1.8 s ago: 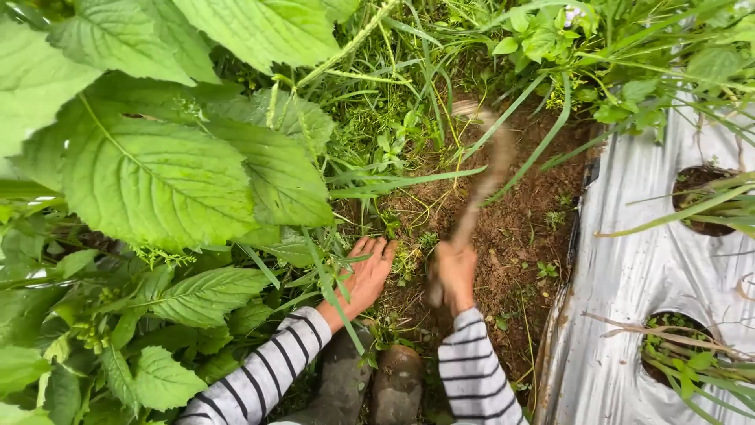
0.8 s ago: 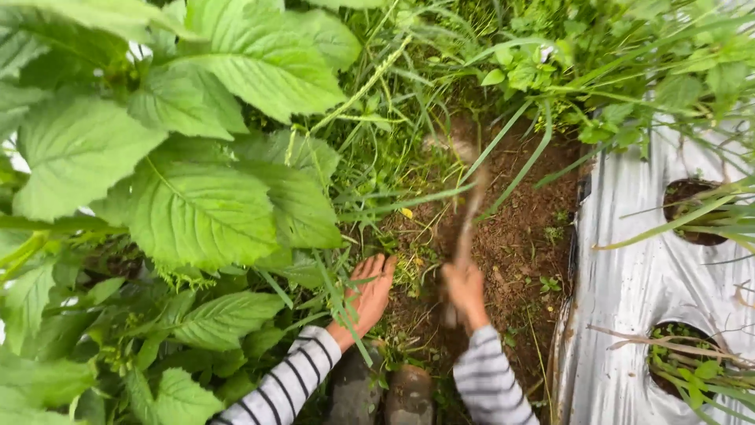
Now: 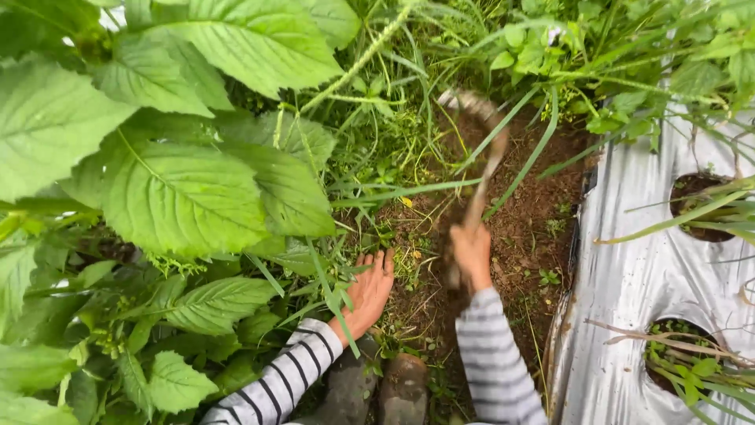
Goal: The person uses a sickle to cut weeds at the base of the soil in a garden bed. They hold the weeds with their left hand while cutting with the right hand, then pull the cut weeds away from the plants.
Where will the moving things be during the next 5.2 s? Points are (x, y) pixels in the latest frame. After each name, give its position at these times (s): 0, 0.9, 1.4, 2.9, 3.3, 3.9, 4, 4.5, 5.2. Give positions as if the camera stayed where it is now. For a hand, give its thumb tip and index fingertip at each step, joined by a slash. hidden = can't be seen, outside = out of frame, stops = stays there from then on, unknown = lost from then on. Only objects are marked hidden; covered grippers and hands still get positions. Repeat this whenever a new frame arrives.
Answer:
curved sickle with wooden handle: (484, 183) (472, 183) (427, 250) (421, 220) (422, 225) (462, 215) (442, 222) (422, 208) (434, 174)
left hand: (375, 282)/(390, 249) (372, 278)/(391, 248) (378, 222)/(389, 191) (347, 247)/(360, 234) (363, 275)/(377, 242) (360, 271)/(378, 234) (358, 273)/(379, 236) (360, 268)/(347, 225) (362, 260)/(336, 235)
right hand: (454, 229)/(483, 182) (432, 235)/(438, 232) (423, 314)/(428, 308) (414, 271)/(419, 243) (415, 280)/(420, 243) (431, 266)/(433, 253) (424, 275)/(425, 259) (408, 269)/(413, 261) (417, 230)/(420, 217)

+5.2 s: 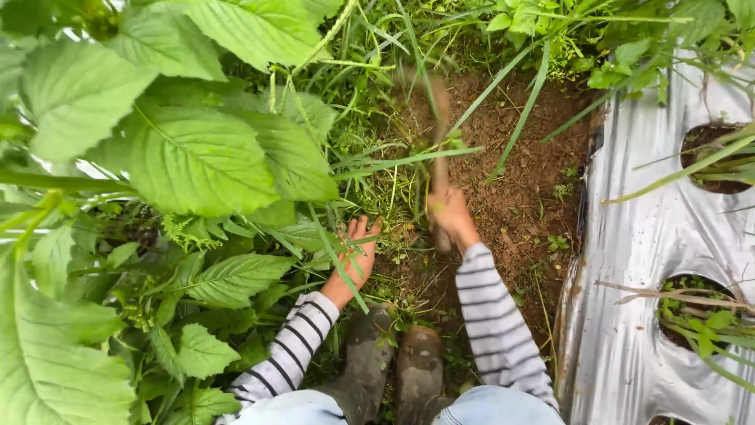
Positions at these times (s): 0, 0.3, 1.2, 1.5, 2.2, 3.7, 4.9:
curved sickle with wooden handle: (440, 148) (452, 177) (478, 181) (444, 199) (432, 229) (572, 219) (614, 159)
left hand: (372, 238)/(346, 215) (381, 243)/(373, 226) (373, 216)/(388, 196) (374, 237)/(383, 211) (383, 243)/(391, 218) (413, 233)/(436, 182) (448, 231)/(466, 206)
right hand: (426, 205)/(428, 192) (431, 228)/(433, 215) (440, 247)/(443, 242) (425, 255)/(427, 250) (428, 287)/(431, 264) (511, 267)/(512, 267) (524, 187)/(517, 198)

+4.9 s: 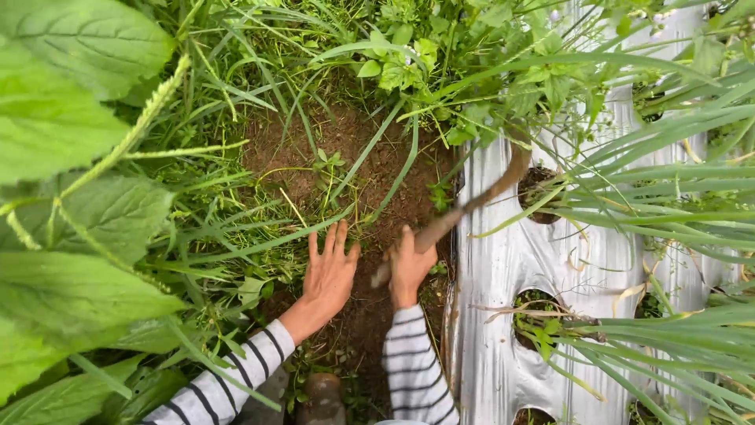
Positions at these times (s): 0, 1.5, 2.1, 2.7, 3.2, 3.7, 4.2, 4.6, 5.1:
curved sickle with wooden handle: (474, 204) (430, 167) (438, 173) (475, 174) (438, 184) (455, 165) (487, 154) (491, 169) (416, 194)
bunch of weeds with small white flowers: (403, 65) (324, 53) (302, 95) (304, 88) (305, 85) (305, 84) (301, 94) (302, 95) (288, 97)
left hand: (338, 276)/(353, 249) (346, 126)/(367, 77) (337, 136)/(343, 111) (343, 155)/(358, 113) (337, 168)/(352, 118) (332, 183)/(347, 125) (328, 182)/(345, 132) (326, 181)/(341, 136) (316, 183)/(330, 139)
right hand: (405, 229)/(400, 241) (382, 202)/(378, 212) (402, 216)/(402, 227) (424, 213)/(431, 209) (405, 226)/(406, 231) (414, 207)/(415, 207) (434, 199)/(435, 198) (428, 209)/(436, 197) (384, 237)/(387, 232)

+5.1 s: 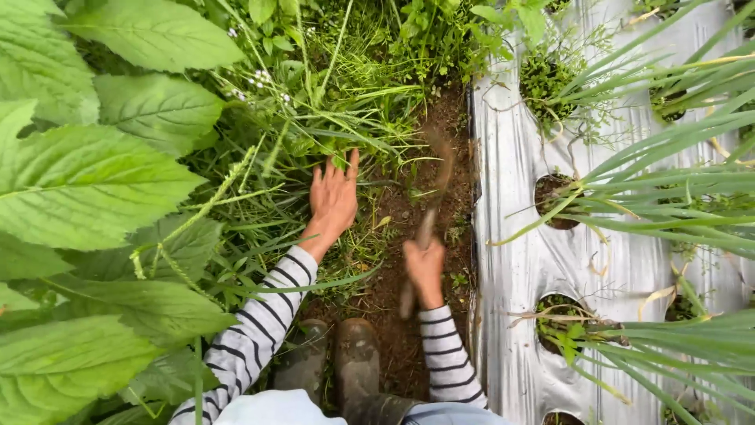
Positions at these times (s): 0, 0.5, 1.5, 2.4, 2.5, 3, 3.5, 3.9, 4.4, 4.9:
curved sickle with wooden handle: (435, 203) (439, 230) (482, 200) (459, 158) (459, 150) (457, 156) (443, 142) (440, 156) (438, 178) (420, 215)
bunch of weeds with small white flowers: (313, 122) (307, 124) (288, 120) (299, 127) (305, 127) (309, 129) stops
left hand: (341, 197)/(352, 156) (338, 203)/(350, 160) (382, 162)/(394, 149) (361, 202)/(377, 179) (361, 205)/(377, 181) (359, 204)/(374, 184) (362, 204)/(375, 185) (360, 203)/(372, 183) (351, 201)/(366, 182) (351, 201)/(366, 181)
right hand: (405, 245)/(409, 240) (410, 276)/(411, 275) (433, 247)/(434, 241) (424, 202)/(433, 197) (425, 194)/(433, 190) (439, 182)/(428, 191) (434, 162)/(418, 181) (433, 178)/(407, 196) (436, 196)/(412, 218) (414, 242)/(400, 263)

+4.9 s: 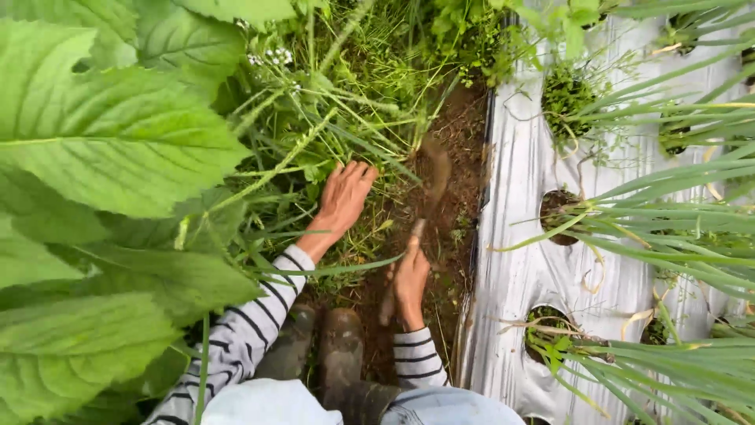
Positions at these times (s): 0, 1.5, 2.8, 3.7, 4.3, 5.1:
curved sickle with wooden handle: (425, 215) (439, 174) (453, 209) (456, 191) (437, 221) (424, 218)
bunch of weeds with small white flowers: (324, 116) (332, 133) (329, 144) (325, 150) (314, 131) (287, 169)
left hand: (355, 191)/(374, 173) (353, 178)/(357, 170) (358, 186)/(347, 192) (360, 200)/(359, 180) (362, 205)/(386, 153) (335, 198)/(328, 194)
right hand: (415, 241)/(398, 259) (434, 195)/(407, 214) (438, 229)/(407, 246) (446, 211)/(414, 223) (429, 246)/(403, 263) (426, 238)/(402, 257)

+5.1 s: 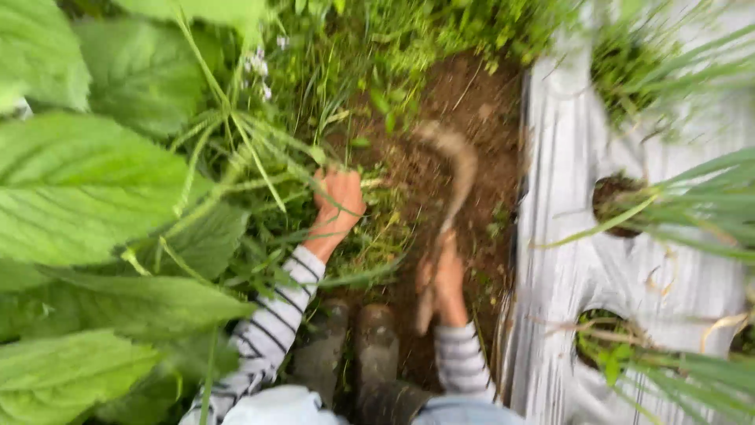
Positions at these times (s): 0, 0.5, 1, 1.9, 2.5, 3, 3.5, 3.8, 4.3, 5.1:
curved sickle with wooden handle: (452, 213) (456, 174) (452, 155) (416, 183) (440, 144) (426, 121) (405, 148) (419, 124) (381, 161) (395, 192)
bunch of weeds with small white flowers: (309, 171) (308, 177) (304, 178) (306, 195) (320, 195) (318, 190) (318, 192) (321, 195) (319, 196) (313, 203)
left hand: (359, 197)/(351, 193) (348, 206)/(345, 195) (347, 207)/(355, 173) (342, 207)/(342, 192) (351, 198)/(350, 188) (320, 229)/(315, 201) (320, 198)/(328, 191) (336, 207)/(337, 196) (346, 212)/(348, 202) (351, 211)/(348, 196)
right hand: (454, 234)/(430, 254) (451, 196)/(424, 214) (445, 180)/(417, 202) (414, 202)/(398, 217) (427, 171)/(405, 191) (418, 158)/(403, 180) (405, 171)/(395, 200) (415, 149)/(397, 172) (386, 165)/(375, 194) (402, 211)/(393, 248)

